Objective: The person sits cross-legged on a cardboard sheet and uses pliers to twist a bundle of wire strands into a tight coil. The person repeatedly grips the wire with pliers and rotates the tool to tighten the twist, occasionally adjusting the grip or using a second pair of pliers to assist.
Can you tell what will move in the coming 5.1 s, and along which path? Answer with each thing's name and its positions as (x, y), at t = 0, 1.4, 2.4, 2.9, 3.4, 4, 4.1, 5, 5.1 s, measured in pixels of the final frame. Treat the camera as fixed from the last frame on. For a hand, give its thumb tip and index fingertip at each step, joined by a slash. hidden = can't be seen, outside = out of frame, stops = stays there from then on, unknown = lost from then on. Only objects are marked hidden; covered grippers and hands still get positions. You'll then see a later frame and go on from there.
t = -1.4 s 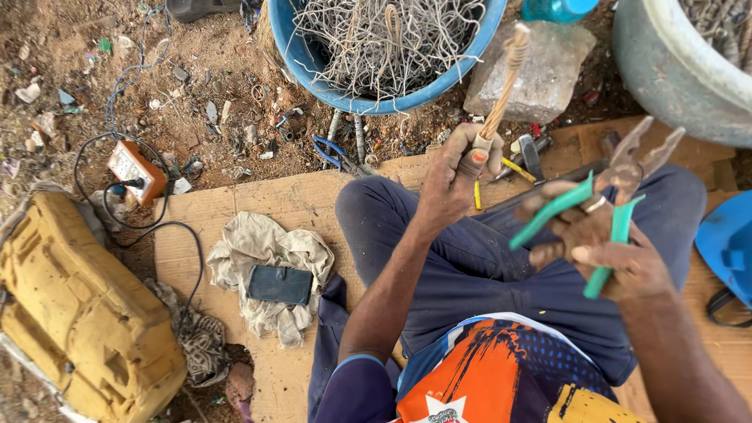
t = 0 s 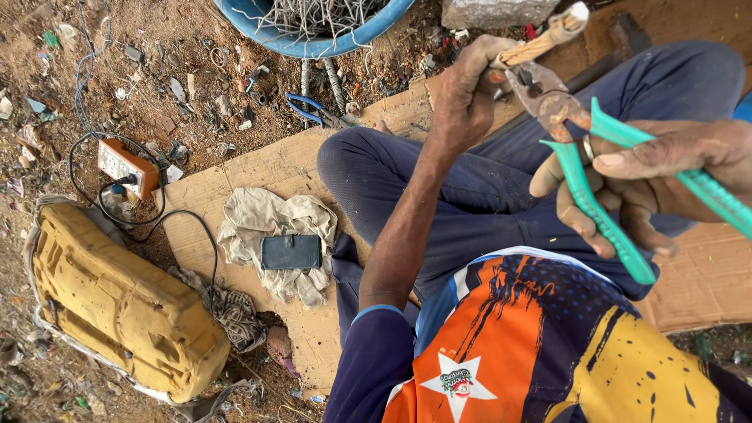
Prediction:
green-handled pliers: (587, 147) (556, 126) (615, 66) (624, 104) (595, 111) (498, 105) (495, 134) stops
twisted copper wire bundle: (525, 53) (501, 17) (530, 99) (536, 116) (555, 172) (504, 15) (520, 28) (535, 57) (534, 40)
left hand: (497, 67)/(520, 48) (507, 68)/(498, 51) (480, 128)/(503, 111) (489, 137)/(493, 141) (505, 146)/(495, 141) (471, 67)/(473, 38) (486, 63)/(489, 45) (519, 94)/(527, 107) (516, 79)/(526, 81)
right hand: (603, 158)/(551, 184) (540, 175)/(514, 148) (682, 3)/outside (668, 62)/(616, 11) (657, 122)/(610, 90) (498, 72)/(496, 66) (521, 36)/(512, 45) (539, 63)/(533, 76) (550, 51)/(543, 64)

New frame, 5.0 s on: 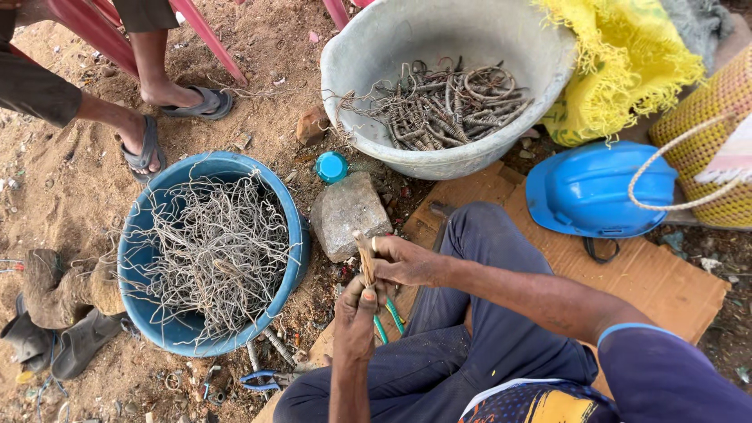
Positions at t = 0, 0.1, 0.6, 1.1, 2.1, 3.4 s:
twisted copper wire bundle: (367, 266) (361, 257) (364, 233) (376, 228) (372, 213) (369, 229)
left hand: (371, 289)/(385, 291) (367, 280)/(376, 276) (381, 258)/(376, 248) (396, 253)/(376, 243) (336, 261)/(337, 249) (341, 274)/(340, 274)
right hand: (369, 268)/(374, 274) (370, 260)/(375, 265) (399, 256)/(386, 256) (401, 257)/(402, 256) (400, 244)/(402, 258) (391, 266)/(395, 279)

